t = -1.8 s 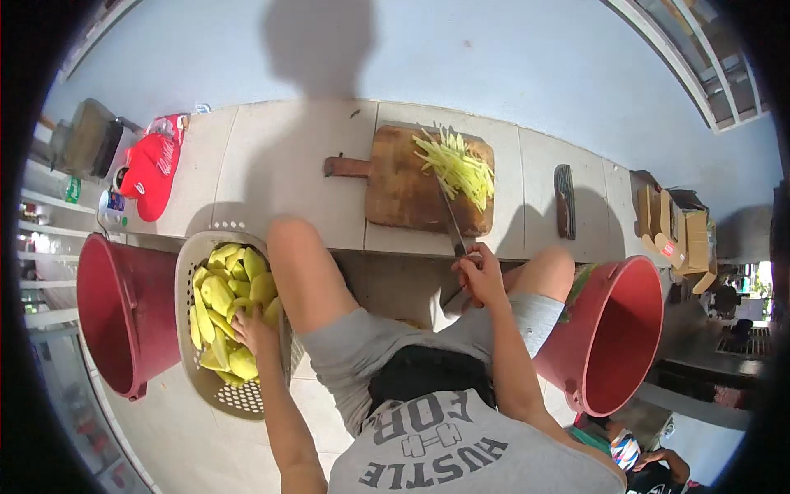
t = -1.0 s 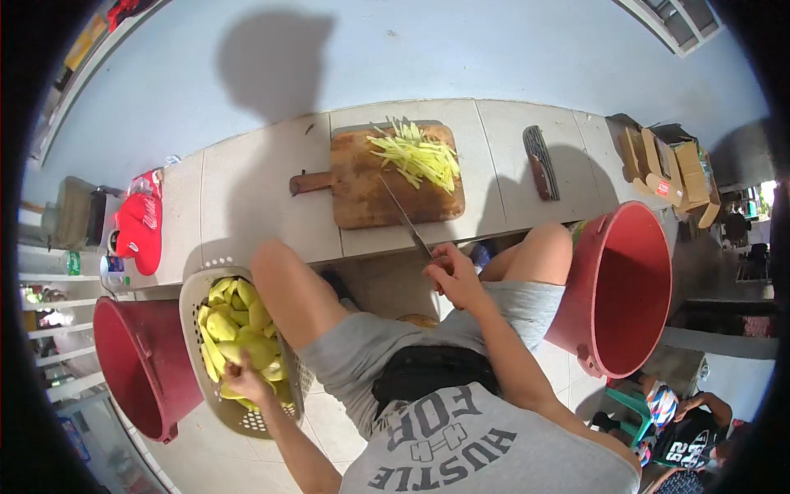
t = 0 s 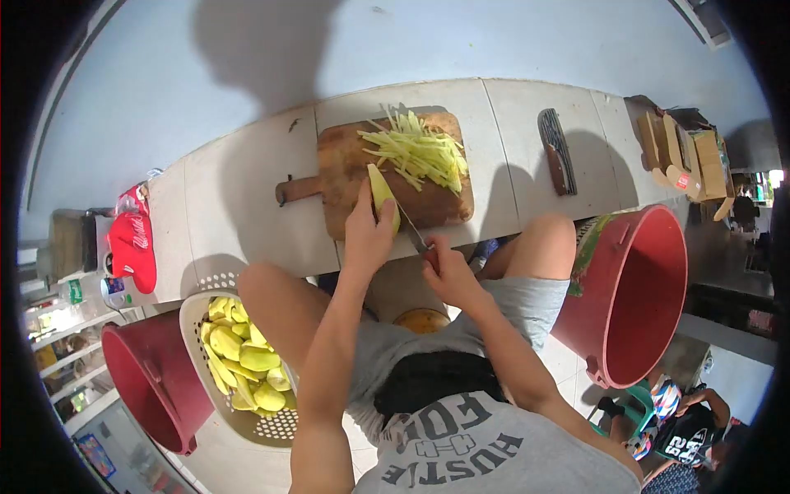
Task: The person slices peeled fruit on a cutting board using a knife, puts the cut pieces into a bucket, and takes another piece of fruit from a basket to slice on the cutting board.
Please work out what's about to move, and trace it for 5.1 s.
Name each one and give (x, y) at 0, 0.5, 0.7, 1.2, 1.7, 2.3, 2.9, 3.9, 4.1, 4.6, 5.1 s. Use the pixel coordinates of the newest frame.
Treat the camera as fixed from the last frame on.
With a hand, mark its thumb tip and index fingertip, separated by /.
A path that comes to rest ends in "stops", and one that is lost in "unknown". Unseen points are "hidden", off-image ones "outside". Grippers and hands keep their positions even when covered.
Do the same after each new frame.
kitchen knife with plain steel blade: (415, 232) (408, 210) (409, 212) (412, 215) (410, 212) (410, 219) (395, 202) (399, 209) (406, 219) (393, 205) (405, 221)
left hand: (390, 199)/(367, 176) (376, 196)/(370, 187) (377, 198)/(367, 190) (391, 212)/(379, 191) (394, 209)/(382, 186) (398, 212)/(384, 187) (398, 214)/(382, 194) (398, 214)/(383, 188) (400, 212)/(387, 186) (400, 212)/(384, 194) (400, 211)/(387, 182)
right hand: (425, 263)/(428, 242) (420, 249)/(427, 230) (421, 251)/(427, 232) (422, 249)/(427, 233) (435, 255)/(440, 243) (445, 268)/(447, 251) (419, 244)/(425, 229) (428, 252)/(435, 238) (443, 269)/(449, 255) (417, 245)/(424, 232) (439, 269)/(447, 253)

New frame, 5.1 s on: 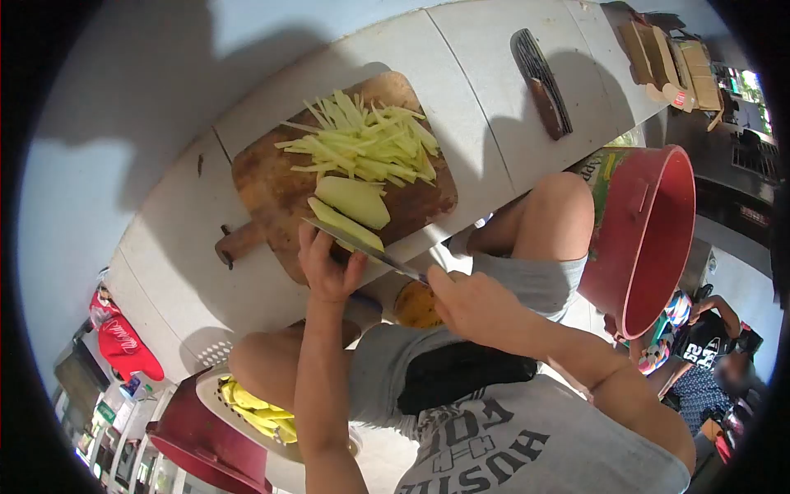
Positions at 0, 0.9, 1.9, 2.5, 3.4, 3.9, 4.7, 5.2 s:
kitchen knife with plain steel blade: (377, 256) (375, 258) (373, 260) (363, 254) (376, 263) (412, 225) (368, 241) (364, 268)
left hand: (367, 248)/(336, 216) (362, 248)/(335, 216) (364, 246)/(339, 218) (363, 247)/(340, 231) (356, 248)/(339, 220) (370, 242)/(345, 223) (357, 248)/(330, 232) (353, 254)/(330, 230)
right hand: (436, 304)/(441, 285) (432, 305)/(439, 288) (430, 306)/(438, 290) (414, 298)/(417, 278) (428, 307)/(437, 292) (451, 270)/(462, 263) (414, 286)/(420, 274) (423, 311)/(426, 297)

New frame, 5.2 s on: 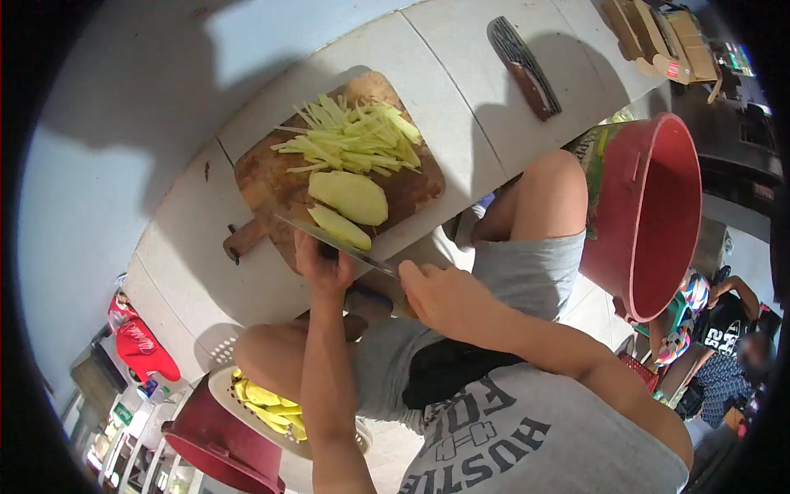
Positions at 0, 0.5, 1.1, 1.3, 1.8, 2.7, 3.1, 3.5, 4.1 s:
kitchen knife with plain steel blade: (352, 252) (355, 253) (356, 251) (353, 250) (350, 243) (371, 239) (374, 233) (359, 234) (351, 235)
peeled yellow-green fruit piece: (339, 226) (340, 227) (340, 227) (339, 226) (342, 225) (347, 219) (348, 215) (345, 213) (342, 209)
left hand: (343, 240)/(321, 219) (349, 237)/(326, 212) (346, 237)/(327, 215) (345, 237)/(323, 213) (349, 235)/(332, 219) (353, 239)/(330, 221) (356, 236)/(333, 218) (349, 237)/(323, 220) (344, 244)/(335, 227)
right hand: (411, 292)/(412, 277) (419, 296)/(415, 279) (415, 290)/(414, 276) (413, 289)/(412, 274) (405, 290)/(406, 275) (407, 278)/(412, 265) (404, 271)/(411, 261) (401, 279)/(406, 266) (401, 281)/(400, 266)

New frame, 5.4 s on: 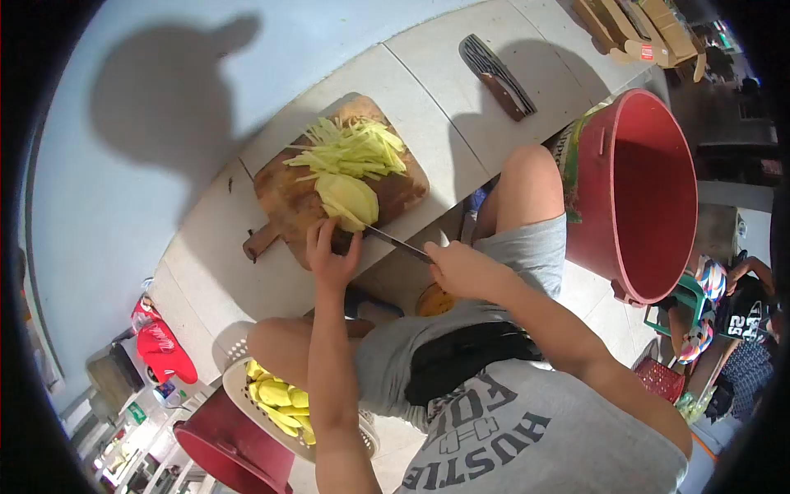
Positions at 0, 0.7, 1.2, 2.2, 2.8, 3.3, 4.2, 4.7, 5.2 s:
kitchen knife with plain steel blade: (397, 243) (456, 223) (448, 230) (432, 233) (391, 199) (391, 201) (372, 213) (369, 211) (359, 204)
peeled yellow-green fruit piece: (347, 203) (350, 200) (344, 208) (344, 221) (342, 224) (346, 222) (334, 221) stops
left hand: (354, 234)/(336, 219) (379, 211)/(366, 188) (373, 224)/(362, 194) (365, 236)/(351, 205) (363, 237)/(348, 207) (364, 242)/(359, 208) (347, 248)/(342, 234) (354, 247)/(343, 230) (342, 245)/(343, 226)
right hand: (432, 266)/(437, 257) (487, 260)/(495, 253) (477, 261)/(484, 253) (463, 264)/(466, 251) (415, 224)/(418, 217) (415, 229)/(422, 221) (409, 242)/(413, 233) (410, 242)/(408, 228) (400, 225)/(396, 213)

